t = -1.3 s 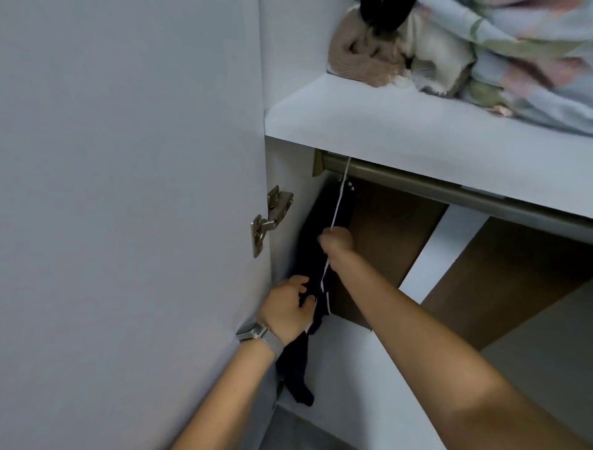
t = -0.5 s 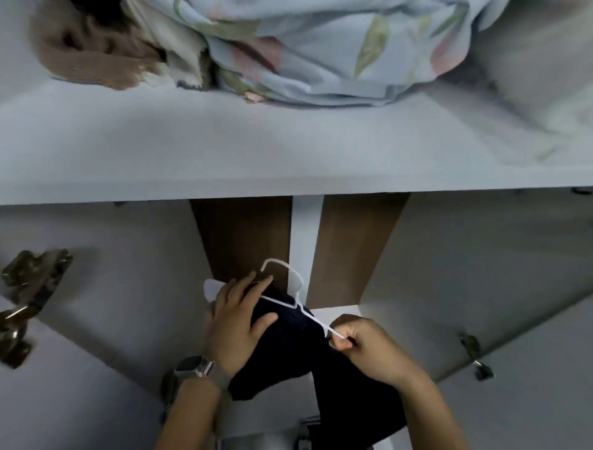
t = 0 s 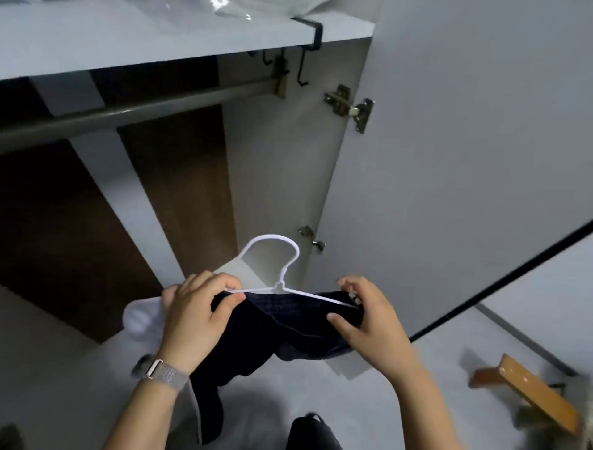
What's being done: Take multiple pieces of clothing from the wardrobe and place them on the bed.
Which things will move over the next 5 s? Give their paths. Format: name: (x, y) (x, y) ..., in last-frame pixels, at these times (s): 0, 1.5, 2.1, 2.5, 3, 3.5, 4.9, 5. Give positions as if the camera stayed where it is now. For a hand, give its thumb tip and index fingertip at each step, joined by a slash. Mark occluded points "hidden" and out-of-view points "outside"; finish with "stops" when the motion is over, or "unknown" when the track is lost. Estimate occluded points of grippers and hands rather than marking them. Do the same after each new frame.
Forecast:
navy pants on white hanger: (264, 334) outside hidden outside outside outside outside outside
left hand: (241, 291)/(239, 294) outside unknown

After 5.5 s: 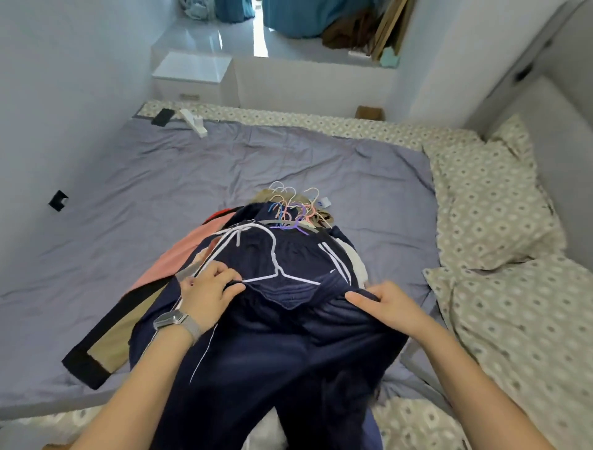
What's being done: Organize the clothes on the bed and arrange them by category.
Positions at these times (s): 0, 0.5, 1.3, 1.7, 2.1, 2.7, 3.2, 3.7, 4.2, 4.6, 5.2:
navy pants on white hanger: (283, 357) (380, 407) (574, 409) (553, 342) (482, 305) (463, 304) stops
navy striped pants on purple hanger: (301, 260) (301, 260) (301, 260) (301, 260) (301, 260) (301, 260) (301, 260) (301, 260) (291, 307) (356, 338) (514, 408)
left hand: (241, 281)/(242, 282) (386, 341)/(379, 339) outside (573, 230)/(563, 228) (483, 208)/(474, 205) (400, 276)/(391, 269) (303, 267)/(301, 263) (254, 278)/(256, 275) (262, 242)/(244, 221) (347, 257)/(325, 254) outside/(582, 362)
right hand: (345, 295)/(378, 307) (551, 403)/(560, 424) outside outside (581, 243)/(578, 245) (484, 283)/(470, 275) (368, 261)/(363, 254) (315, 256)/(328, 253) (341, 247)/(361, 260) (428, 279)/(455, 295) outside

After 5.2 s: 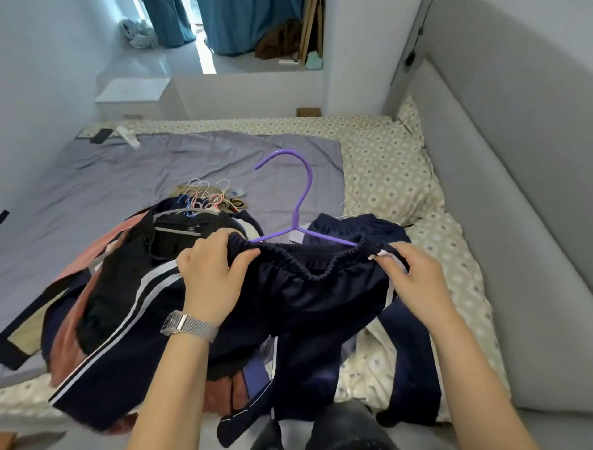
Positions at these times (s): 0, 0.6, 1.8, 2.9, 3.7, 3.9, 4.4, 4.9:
navy striped pants on purple hanger: (287, 311) (386, 445) (367, 265) (350, 269) stops
black yellow-print pants on grey hanger: (144, 269) (144, 269) (144, 269) (144, 269) (144, 269) (170, 263) (165, 260) (113, 247)
left hand: (254, 242)/(242, 241) (372, 389)/(347, 377) (347, 172)/(341, 164) (165, 246)/(165, 241) (138, 229)/(140, 224) (154, 231)/(150, 219) (162, 222)/(160, 222) (77, 214)/(79, 224)
right hand: (376, 254)/(376, 257) outside (450, 168)/(452, 184) (251, 236)/(244, 239) (211, 246)/(214, 240) (216, 249)/(217, 242) (214, 254)/(216, 248) (192, 220)/(210, 201)

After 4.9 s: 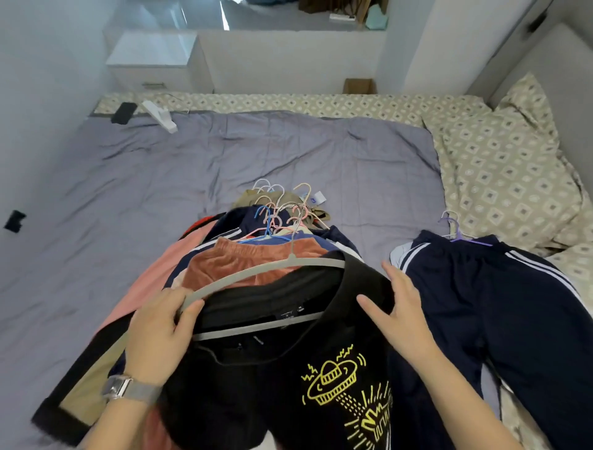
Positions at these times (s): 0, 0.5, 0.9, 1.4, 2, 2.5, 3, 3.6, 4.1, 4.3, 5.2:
black yellow-print pants on grey hanger: (278, 371) outside outside outside outside outside outside outside (520, 399) (499, 368) (499, 368)
left hand: (198, 300)/(198, 313) outside outside outside unknown
right hand: (360, 296)/(378, 260) outside unknown

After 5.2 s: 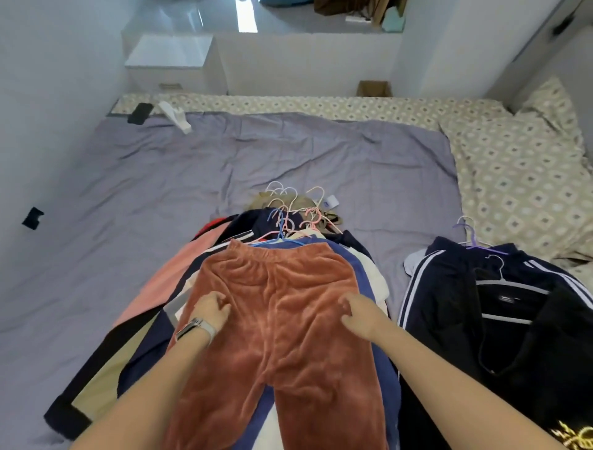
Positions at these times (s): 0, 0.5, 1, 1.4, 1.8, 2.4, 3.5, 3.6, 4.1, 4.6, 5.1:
rust fleece pants on blue hanger: (273, 353) (286, 326) (280, 341) (282, 366) outside outside hidden outside outside (516, 371) (520, 359)
left hand: (228, 306)/(225, 301) (250, 269)/(222, 252) (258, 275)/(249, 285) (227, 337)/(221, 333) outside outside unknown
right hand: (345, 315)/(340, 306) (358, 311)/(351, 299) (342, 321)/(340, 307) (347, 301)/(367, 262) (450, 419)/(453, 416) outside unknown

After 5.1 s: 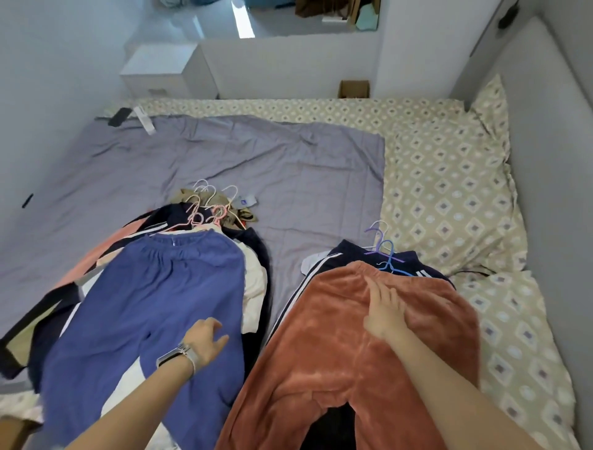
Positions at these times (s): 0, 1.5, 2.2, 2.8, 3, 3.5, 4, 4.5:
blue pants on pink hanger: (153, 325) (197, 319) (168, 317) (171, 320) (153, 325) (99, 348) outside outside
left hand: (225, 335)/(216, 324) (150, 254)/(151, 238) (110, 258)/(113, 260) (125, 253)/(128, 252) (98, 259)/(103, 263) outside outside outside
right hand: (370, 318)/(371, 277) (193, 296)/(203, 278) (187, 315)/(193, 298) (173, 354)/(167, 335) (174, 353)/(170, 330) (133, 313)/(148, 300) outside unknown

